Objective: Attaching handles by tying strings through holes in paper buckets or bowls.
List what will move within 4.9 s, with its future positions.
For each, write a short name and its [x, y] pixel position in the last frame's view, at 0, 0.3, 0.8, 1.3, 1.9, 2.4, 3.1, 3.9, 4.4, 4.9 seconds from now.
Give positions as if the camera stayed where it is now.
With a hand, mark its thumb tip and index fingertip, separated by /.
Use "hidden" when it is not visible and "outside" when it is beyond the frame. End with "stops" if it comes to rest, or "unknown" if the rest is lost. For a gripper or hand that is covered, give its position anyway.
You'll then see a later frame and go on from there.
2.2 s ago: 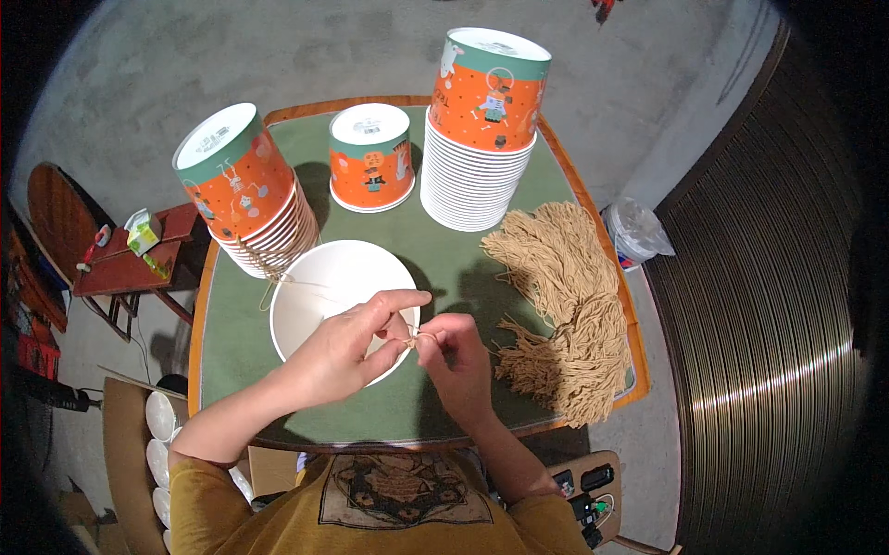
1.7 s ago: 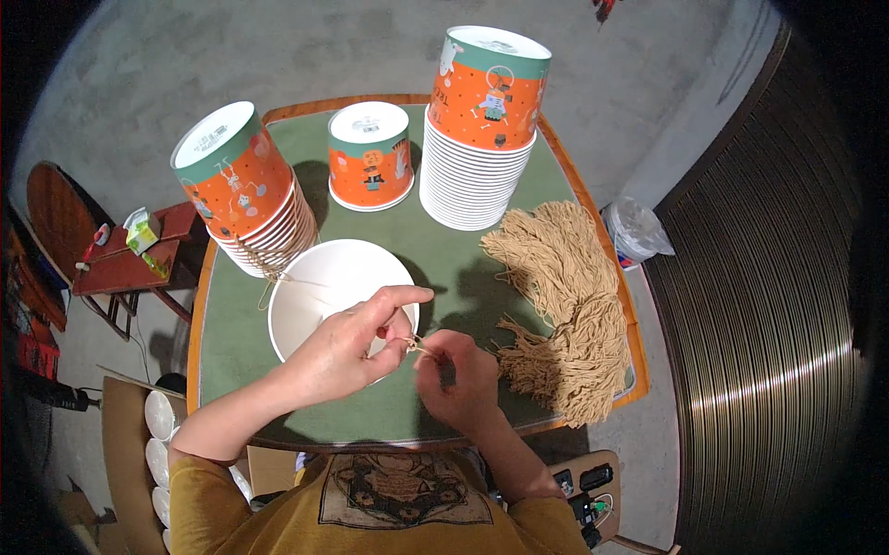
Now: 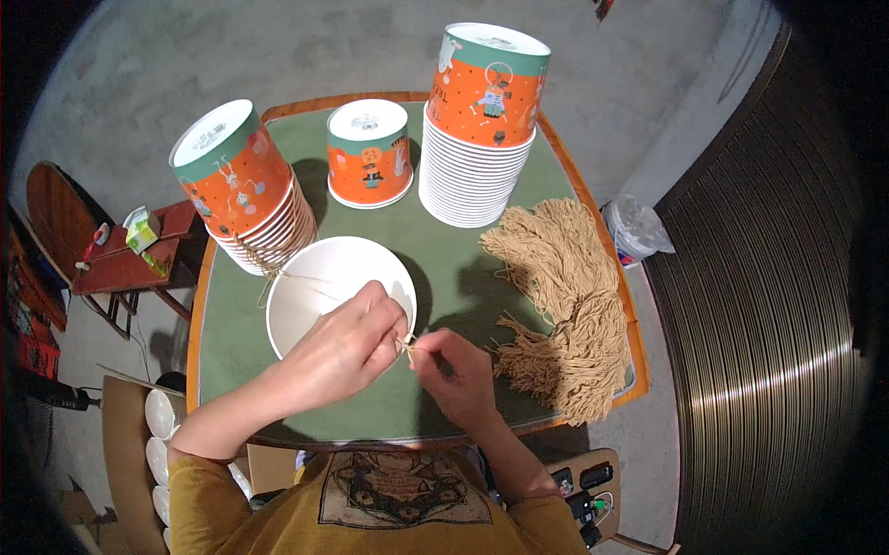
orange and green paper bucket: [339, 302] [339, 303] [339, 303] [339, 303] [335, 303] [376, 275] [380, 271] [384, 269] stops
tan twine string: [406, 345] [404, 348] [407, 349] [411, 350] [398, 347] [406, 335] [411, 328] [401, 333] [397, 334] [422, 305]
left hand: [393, 341]/[395, 329] [386, 348]/[396, 337] [394, 350]/[397, 335] [401, 351]/[394, 343] [381, 355]/[377, 340] [343, 349]/[345, 335] [384, 370]/[384, 367] [369, 341]/[377, 340] [358, 332]/[370, 333] [324, 321]/[321, 308]
right hand: [418, 353]/[421, 353] [414, 362]/[420, 354] [416, 359]/[422, 357] [410, 361]/[422, 350] [401, 365]/[408, 359] [402, 378]/[410, 369] [396, 382]/[399, 372] [389, 391]/[395, 394] [390, 406]/[390, 394] [427, 349]/[433, 339]

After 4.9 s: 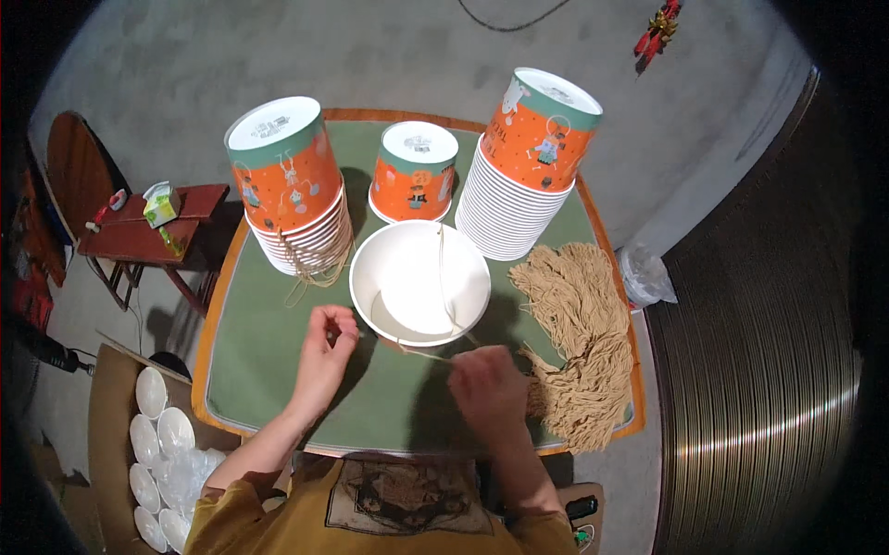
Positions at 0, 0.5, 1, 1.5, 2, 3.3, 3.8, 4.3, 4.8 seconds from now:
orange and green paper bucket: [420, 286] [417, 282] [402, 243] [382, 56] [361, 60] [286, 162] stops
orange and green paper bucket: [414, 172] [414, 172] [414, 172] [414, 172] [414, 172] [414, 172] [403, 177] [430, 186] [456, 213]
orange and green paper bucket: hidden hidden hidden hidden hidden hidden hidden [366, 183] [399, 156]
tan twine string: [457, 327] [474, 256] hidden hidden hidden hidden hidden hidden hidden
left hand: [355, 330]/[353, 316] [355, 314]/[338, 249] [320, 342]/[330, 243] [323, 96]/outside [322, 70]/[288, 0] [248, 188]/[215, 145] [375, 235]/[379, 229] [365, 213]/[378, 217] [367, 201]/[381, 207]
right hand: [455, 369]/[463, 360] [527, 256]/[505, 253] [477, 198]/[465, 190] [476, 57]/[456, 42] [426, 55]/[409, 44] [353, 168]/[354, 153] [429, 167]/[432, 161] [425, 232]/[431, 223] [453, 290]/[465, 283]

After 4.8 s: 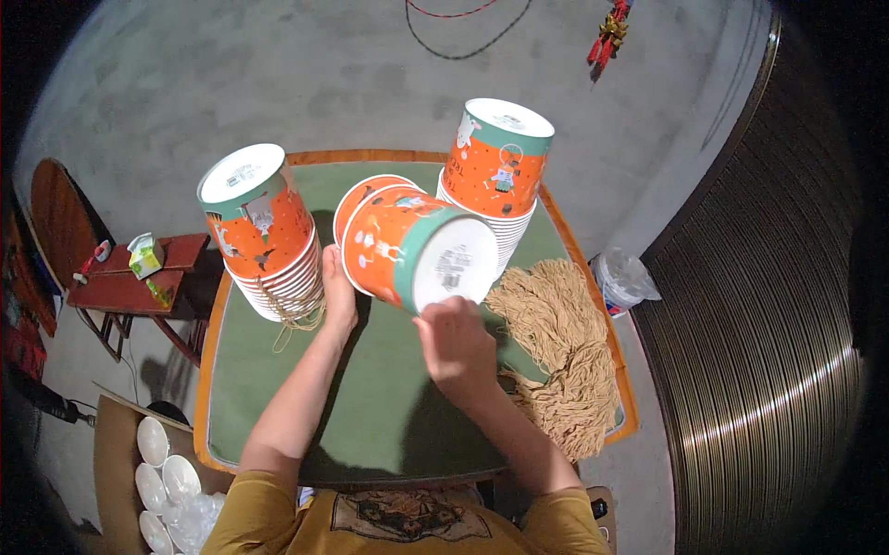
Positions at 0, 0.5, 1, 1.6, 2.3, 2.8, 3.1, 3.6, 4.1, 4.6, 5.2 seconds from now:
orange and green paper bucket: [414, 253] [451, 356] [441, 338] [430, 347] [430, 347] [430, 347] [430, 347] [430, 347] [417, 342] [359, 360] [360, 359]
orange and green paper bucket: [363, 200] [395, 218] [388, 213] [363, 238] stops
tan twine string: hidden hidden hidden hidden [489, 420] [480, 421] [438, 438] [475, 429] [511, 397] [404, 375] [401, 373]
left hand: [338, 246]/[352, 250] [332, 220]/[331, 214] [357, 255]/[367, 232] [347, 273]/[351, 253] [436, 471]/[453, 423] [423, 457]/[431, 422] [423, 449]/[433, 430] [451, 443]/[454, 427] [448, 408]/[466, 370] [348, 397]/[360, 350] [360, 411]/[381, 354]
right hand: [423, 323]/[433, 316] [501, 403]/[498, 395] [461, 403]/[447, 404] [513, 329]/[509, 320] [447, 459]/[443, 446] [445, 454]/[438, 441] [457, 451]/[449, 438] [465, 437]/[474, 415] [516, 392]/[517, 394] [411, 380]/[419, 375] [404, 381]/[417, 374]

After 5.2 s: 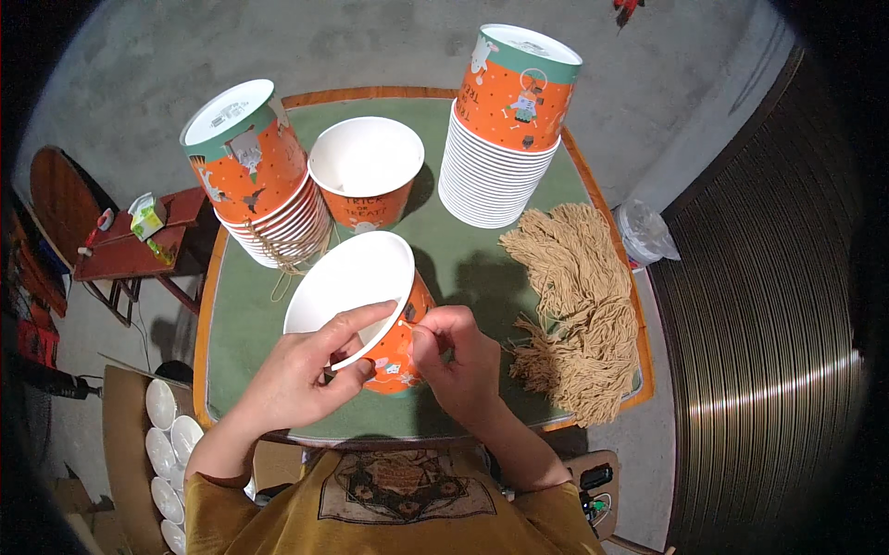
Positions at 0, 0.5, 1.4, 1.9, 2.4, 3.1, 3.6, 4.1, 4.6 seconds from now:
orange and green paper bucket: [361, 308] [362, 310] [367, 320] [372, 321] [384, 327] [373, 329] stops
tan twine string: [408, 325] [411, 326] [436, 335] [443, 336] [440, 336] [432, 326] [441, 340] [458, 335] [448, 341]
left hand: [361, 368]/[386, 303] [363, 374]/[387, 304] [422, 343]/[418, 340] [435, 339]/[426, 340] [417, 336]/[410, 330] [426, 312]/[432, 315] [444, 323]/[447, 333] [449, 338]/[449, 344] [451, 343]/[453, 351]
right hand: [412, 333]/[427, 325] [410, 337]/[428, 326] [436, 340]/[445, 334] [448, 341]/[452, 335] [460, 332]/[469, 317] [440, 334]/[435, 338] [445, 343]/[447, 338] [463, 321]/[474, 311] [458, 290]/[449, 288]

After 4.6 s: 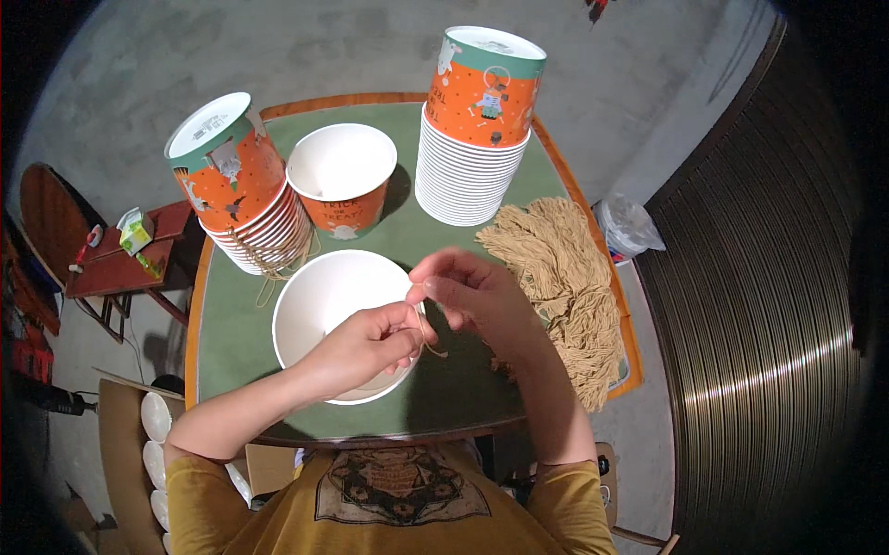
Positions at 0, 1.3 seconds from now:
left hand: [426, 336]/[430, 344] [410, 336]/[413, 326]
right hand: [429, 283]/[421, 282] [433, 335]/[434, 324]

